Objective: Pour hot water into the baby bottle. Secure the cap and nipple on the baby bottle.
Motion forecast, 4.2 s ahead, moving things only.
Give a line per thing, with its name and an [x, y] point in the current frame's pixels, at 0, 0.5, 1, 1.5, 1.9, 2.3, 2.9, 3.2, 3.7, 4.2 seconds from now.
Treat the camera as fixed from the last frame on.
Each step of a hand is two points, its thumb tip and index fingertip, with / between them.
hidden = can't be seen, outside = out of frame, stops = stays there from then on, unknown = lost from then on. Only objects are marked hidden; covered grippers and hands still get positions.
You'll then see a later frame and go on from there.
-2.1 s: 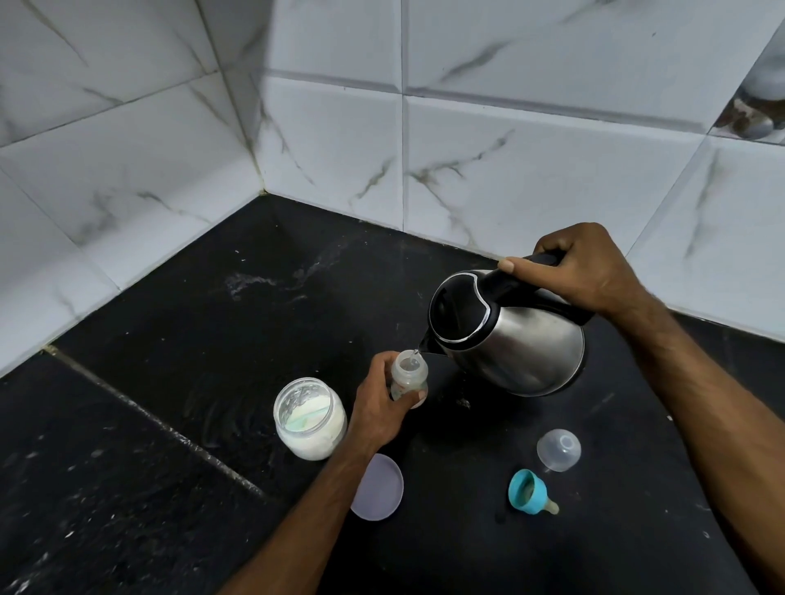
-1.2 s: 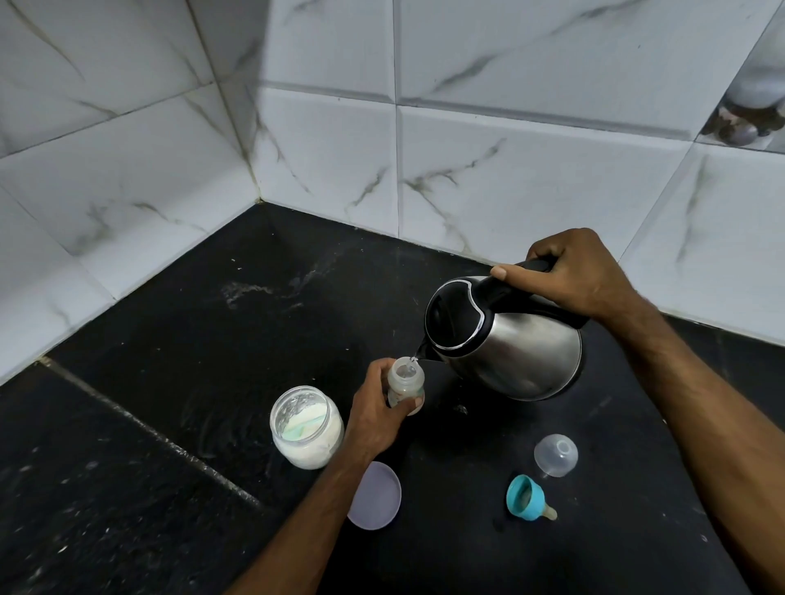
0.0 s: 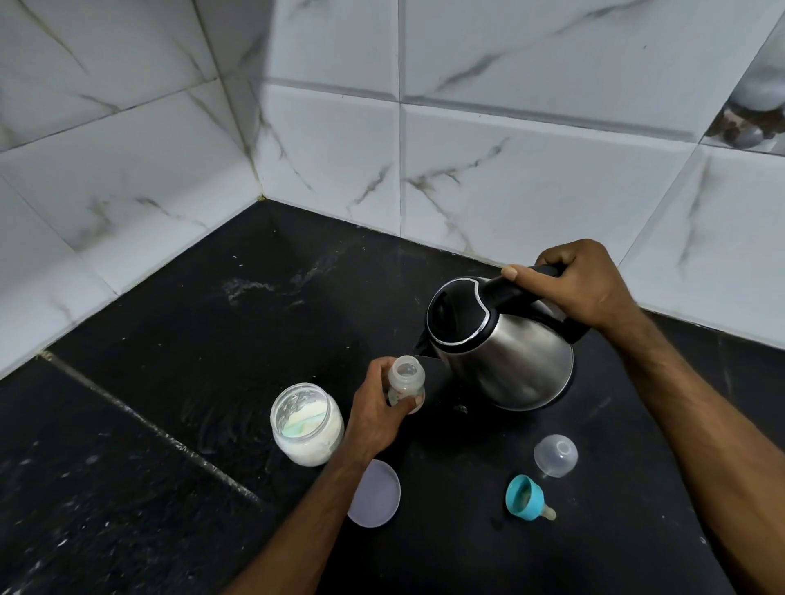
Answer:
steel electric kettle with black handle: [500, 342] [481, 323] [416, 311] [400, 308] stops
clear baby bottle: [406, 384] [405, 388] [403, 394] [403, 395] [403, 395] [409, 404] [450, 449] [451, 449] [452, 451] [447, 458]
teal bottle ring with nipple: [527, 499] [527, 499] [527, 499] [527, 499] [527, 499] [527, 499] [527, 499] [525, 502] [504, 467] [462, 439]
left hand: [416, 400]/[400, 364] [417, 404]/[398, 368] [415, 410]/[397, 375] [415, 412]/[398, 375] [417, 411]/[398, 374] [422, 421]/[405, 382] [460, 471]/[444, 424] [462, 472]/[446, 425] [470, 476]/[447, 424] [472, 468]/[450, 420]
right hand: [505, 270]/[550, 293] [527, 242]/[563, 293] [460, 243]/[486, 294] [447, 246]/[469, 294] [455, 250]/[472, 300] [496, 267]/[493, 269] [497, 482]/[505, 434] [504, 523]/[504, 460] [485, 485]/[499, 436] [456, 456]/[438, 415]

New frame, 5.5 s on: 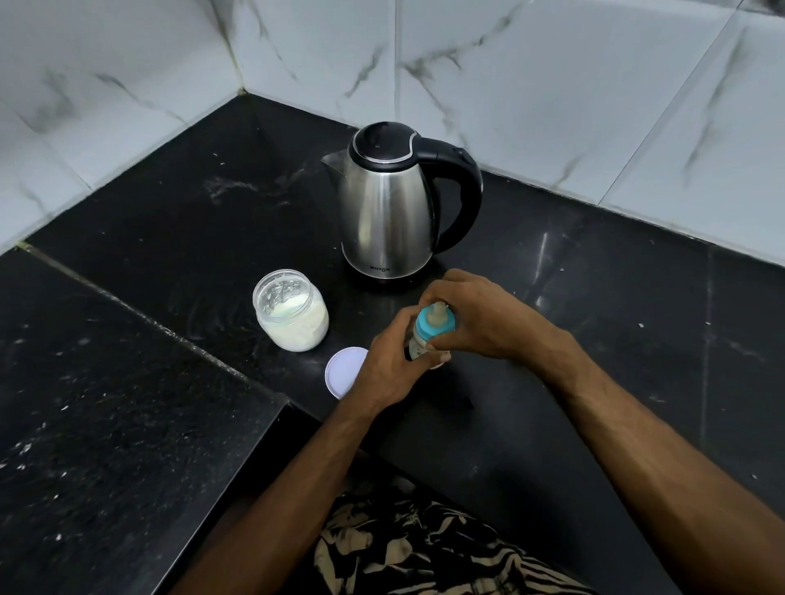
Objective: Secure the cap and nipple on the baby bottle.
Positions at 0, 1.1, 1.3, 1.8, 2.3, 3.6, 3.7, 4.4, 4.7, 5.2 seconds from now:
right hand: [428, 342]/[420, 306] [433, 349]/[431, 284] [426, 343]/[438, 304] [419, 344]/[432, 301] [424, 343]/[426, 293] [417, 339]/[426, 307] stops

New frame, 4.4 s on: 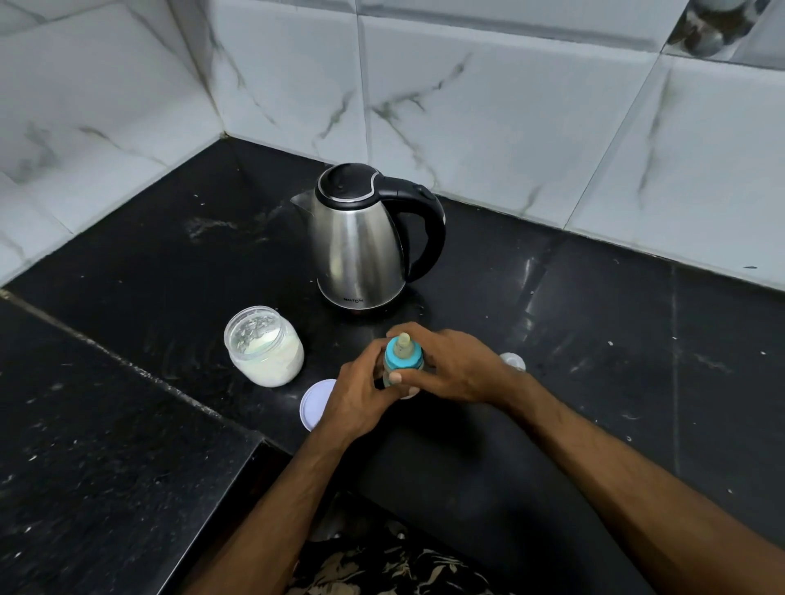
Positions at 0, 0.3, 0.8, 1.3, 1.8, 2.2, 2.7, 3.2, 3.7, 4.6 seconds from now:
clear dome bottle cap: [512, 364] [512, 364] [512, 364] [512, 364] [503, 371] [467, 336] [404, 346] stops
right hand: [390, 374]/[391, 335] [388, 368]/[394, 335] [387, 365]/[396, 335] [419, 365]/[435, 316] [488, 379]/[502, 337] [444, 348]/[471, 310] [387, 360]/[393, 317] [388, 367]/[393, 319] [389, 373]/[407, 320] [383, 379]/[401, 324]

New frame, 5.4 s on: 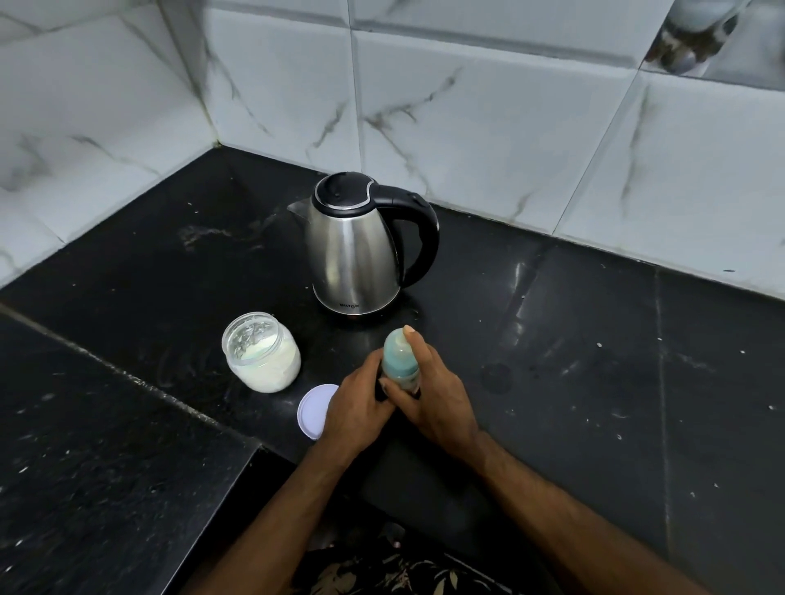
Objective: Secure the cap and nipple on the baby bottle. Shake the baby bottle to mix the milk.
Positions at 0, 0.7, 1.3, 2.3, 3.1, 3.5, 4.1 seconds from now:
clear baby bottle: [401, 380] [399, 380] [390, 337] [373, 347] [384, 325] [389, 320] [366, 378]
teal bottle ring with nipple: [400, 361] [401, 356] [427, 289] [399, 297] [414, 278] [423, 275] [376, 324]
clear dome bottle cap: [400, 348] [401, 341] [437, 274] [407, 282] [422, 263] [431, 262] [378, 306]
left hand: [401, 387]/[396, 349] [361, 410]/[343, 369] [351, 393]/[340, 372] [350, 396]/[337, 373] [348, 392]/[336, 368] [349, 391]/[336, 368] [353, 395]/[342, 373]
right hand: [381, 381]/[405, 323] [383, 380]/[408, 317] [399, 310]/[444, 262] [375, 321]/[416, 268] [390, 294]/[429, 253] [392, 293]/[435, 255] [362, 355]/[387, 288]

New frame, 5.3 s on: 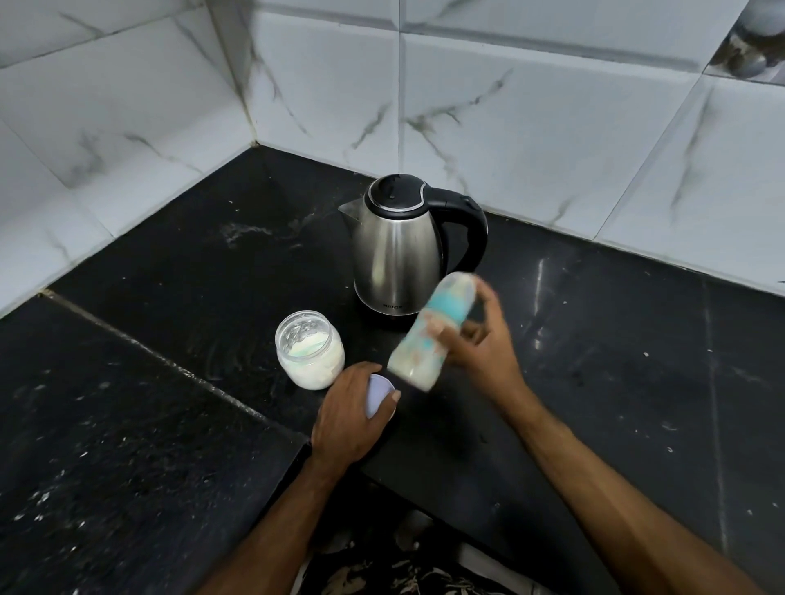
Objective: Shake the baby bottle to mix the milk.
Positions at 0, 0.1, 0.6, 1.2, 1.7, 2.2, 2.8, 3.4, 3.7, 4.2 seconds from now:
clear baby bottle: [423, 351] [453, 309] [414, 370] [447, 317] [418, 375] [419, 370] [416, 374] [437, 330] [426, 353] [450, 320]
teal bottle ring with nipple: [449, 304] [495, 280] [437, 321] [483, 282] [437, 324] [437, 322] [434, 324] [474, 295] [452, 309] [491, 288]
clear dome bottle cap: [456, 290] [507, 273] [444, 306] [495, 271] [443, 308] [442, 306] [441, 308] [484, 285] [461, 294] [502, 281]
right hand: [427, 324]/[462, 277] [468, 290]/[496, 271] [418, 344]/[449, 293] [458, 293]/[488, 267] [418, 348]/[448, 294] [419, 345]/[448, 294] [416, 345]/[445, 295] [450, 305]/[479, 280] [433, 326]/[463, 285] [465, 299]/[492, 277]

